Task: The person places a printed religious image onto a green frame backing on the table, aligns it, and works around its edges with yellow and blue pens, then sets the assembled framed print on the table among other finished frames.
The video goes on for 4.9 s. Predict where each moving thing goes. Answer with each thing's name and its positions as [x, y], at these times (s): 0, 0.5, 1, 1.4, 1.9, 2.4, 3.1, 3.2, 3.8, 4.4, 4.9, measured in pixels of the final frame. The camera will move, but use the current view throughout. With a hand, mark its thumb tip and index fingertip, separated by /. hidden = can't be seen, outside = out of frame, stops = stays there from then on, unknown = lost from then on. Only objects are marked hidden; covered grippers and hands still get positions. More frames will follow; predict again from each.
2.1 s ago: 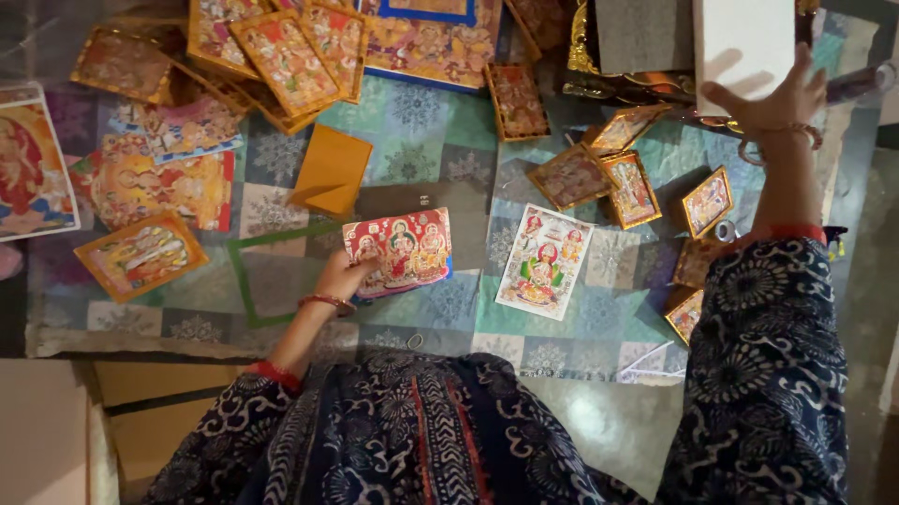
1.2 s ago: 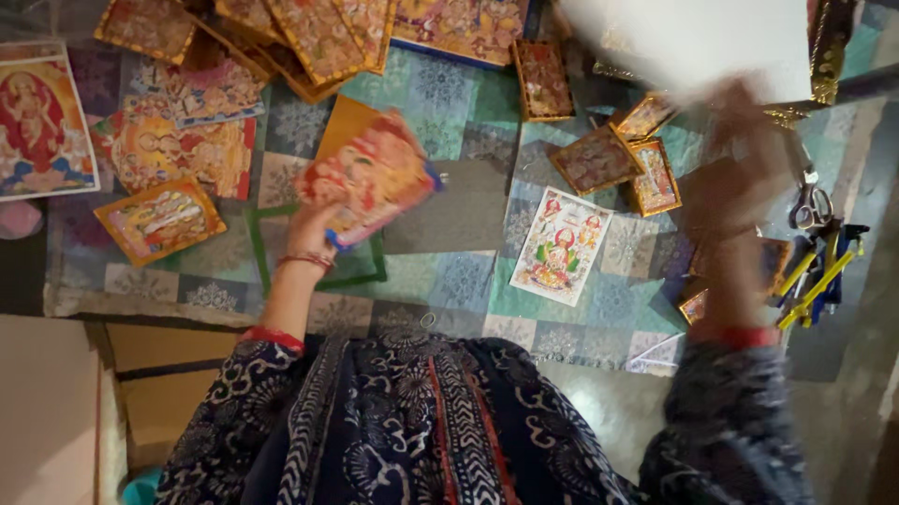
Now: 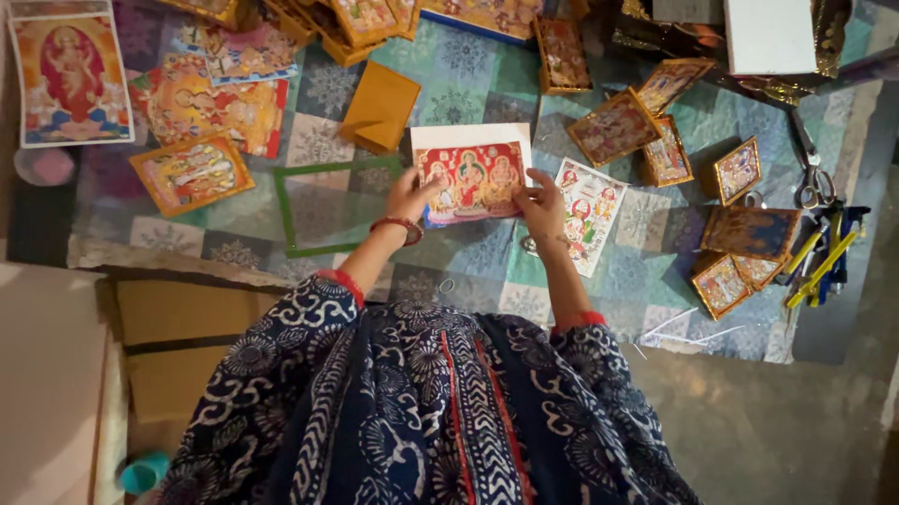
red deity print: [471, 182] [475, 180] [479, 175] [480, 177] [477, 188] [469, 204] [468, 203] [468, 203] [469, 203] [471, 202] [476, 200]
white backing board: [472, 168] [472, 168] [472, 168] [472, 167] [469, 181] [462, 197] [463, 198] [463, 197] [463, 196] [464, 195] [470, 193]
left hand: [446, 171]/[439, 160] [445, 182]/[418, 154] [441, 175]/[426, 138] [457, 136]/[469, 112] [452, 146]/[469, 130] [446, 157]/[464, 148] [404, 176]/[417, 148] [404, 176]/[418, 149] [404, 175]/[417, 148] [405, 173]/[420, 147] [427, 166]/[432, 143]
right hand: [511, 179]/[525, 160] [513, 174]/[531, 152] [497, 197]/[540, 162] [476, 227]/[484, 180] [459, 228]/[463, 207] [449, 249]/[448, 224] [455, 244]/[455, 223] [458, 243]/[455, 224] [463, 246]/[516, 207] [460, 242]/[500, 195] [485, 248]/[527, 191]

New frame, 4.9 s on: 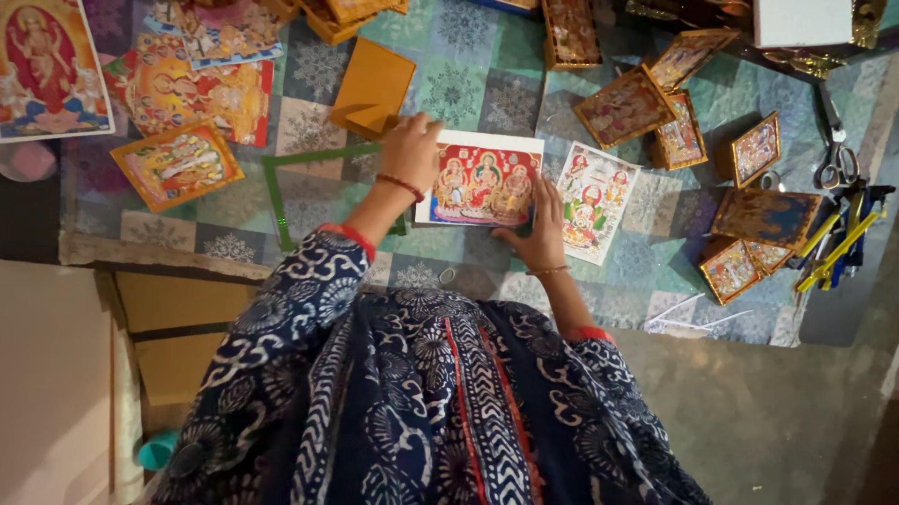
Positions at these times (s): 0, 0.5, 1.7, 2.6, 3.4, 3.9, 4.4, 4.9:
left hand: [435, 150]/[440, 126] [467, 149]/[477, 130] [456, 154]/[478, 133] [464, 169]/[469, 139] [467, 179]/[472, 139] [464, 172]/[472, 139] [460, 161]/[476, 134] [461, 161]/[478, 135]
right hand: [495, 234]/[539, 176] [503, 229]/[542, 177] [510, 232]/[540, 209] [511, 223]/[535, 212] [515, 211]/[534, 201] [479, 229]/[515, 191] [479, 237]/[495, 216] [475, 246]/[488, 227]

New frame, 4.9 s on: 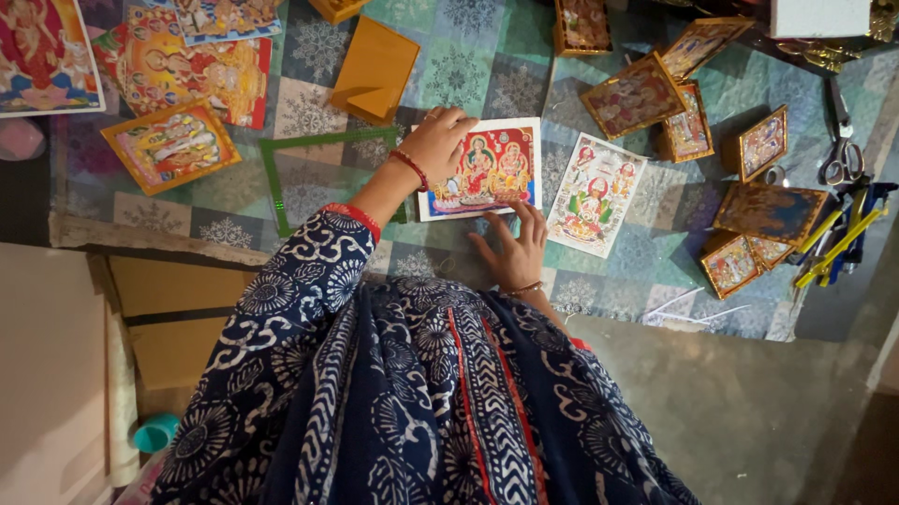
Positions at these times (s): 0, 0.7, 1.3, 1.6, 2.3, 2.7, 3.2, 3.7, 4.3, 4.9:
left hand: [460, 146]/[478, 119] [464, 144]/[480, 119] [443, 124]/[457, 113] [431, 130]/[445, 121] [449, 132]/[461, 123] [464, 143]/[461, 126] [454, 137]/[460, 114] [425, 116]/[418, 87] [430, 178]/[409, 155] [430, 187]/[413, 159]
right hand: [474, 233]/[487, 214] [480, 228]/[485, 214] [480, 223]/[483, 218] [478, 223]/[481, 216] [478, 224]/[479, 218] [477, 222]/[479, 217] [481, 232]/[488, 221] [518, 207]/[527, 199] [526, 169]/[534, 149] [521, 173]/[530, 152]

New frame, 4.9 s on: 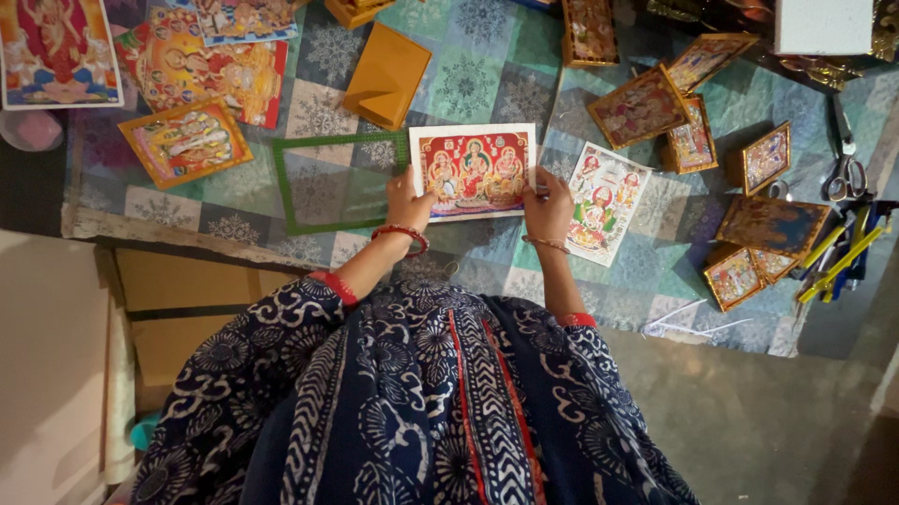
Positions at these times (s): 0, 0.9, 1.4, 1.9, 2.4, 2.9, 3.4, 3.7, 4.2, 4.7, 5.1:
bunch of yellow and blue pen-like strips: [844, 252] [844, 252] [844, 252] [844, 252] [844, 252] [843, 226] [897, 250] [608, 214] [572, 200] [578, 195] [588, 193]
left hand: [437, 192]/[421, 163] [451, 183]/[420, 143] [428, 181]/[393, 149] [460, 170]/[429, 132] [468, 196]/[468, 153] [478, 202]/[474, 158] [477, 207]/[476, 160] [468, 211]/[472, 164] [451, 216]/[452, 170] [444, 220]/[447, 173] [439, 213]/[445, 165]
right hand: [528, 181]/[537, 162] [532, 186]/[542, 164] [657, 231]/[660, 238] [840, 230]/[810, 240] [802, 212]/[824, 227] [796, 243]/[818, 259] [858, 243]/[880, 248] [581, 212]/[594, 205] [581, 196]/[600, 195] [571, 212]/[582, 206] [608, 211]/[620, 205]

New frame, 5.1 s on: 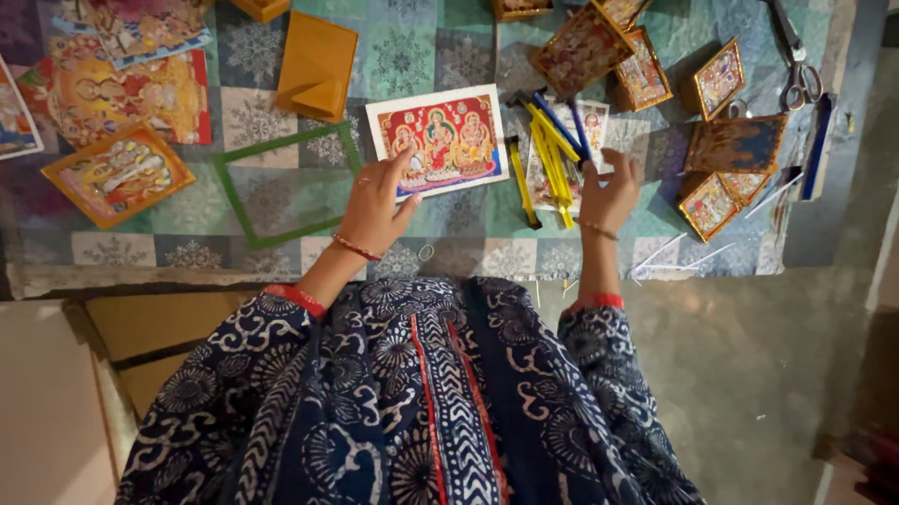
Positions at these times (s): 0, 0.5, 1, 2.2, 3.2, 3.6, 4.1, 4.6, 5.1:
red deity print: [440, 143] [440, 143] [440, 143] [440, 143] [440, 143] [444, 155] [434, 144] [442, 119] [445, 124]
white backing board: [438, 142] [438, 142] [438, 142] [438, 142] [438, 142] [443, 151] [431, 140] [438, 116] [444, 124]
yellow strip with black ends: [523, 182] [523, 179] [470, 183] [515, 122] [510, 128] [500, 130] [533, 136] [534, 157] [534, 157]
left hand: [416, 197]/[412, 146] [418, 194]/[413, 144] [427, 168]/[426, 138] [415, 217]/[401, 148] [406, 208]/[400, 155] [420, 173]/[361, 135] [405, 144]/[383, 131] [413, 140]/[378, 126] [426, 122]/[388, 82]
right hand: [589, 162]/[600, 153] [522, 217]/[535, 208] [512, 207]/[511, 189] [510, 109]/[515, 95] [513, 124]/[515, 106] [498, 136]/[507, 116] [526, 129]/[538, 118] [471, 132]/[479, 122] [470, 103]/[502, 75]

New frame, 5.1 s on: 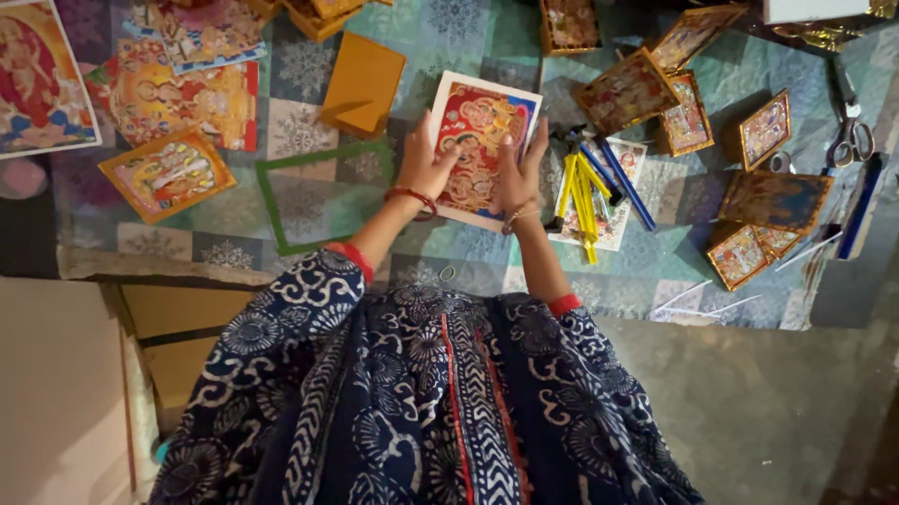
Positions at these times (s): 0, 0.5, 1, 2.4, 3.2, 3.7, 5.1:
left hand: [462, 143]/[429, 99] [441, 155]/[424, 103] [425, 164]/[430, 108] [432, 156]/[430, 111] [437, 158]/[430, 114] [436, 162]/[423, 117] [449, 167]/[428, 127]
right hand: [507, 130]/[543, 104] [512, 154]/[537, 124] [519, 159]/[523, 142] [518, 177]/[517, 165] [519, 175]/[529, 151] [521, 169]/[524, 142] [579, 167]/[591, 156]

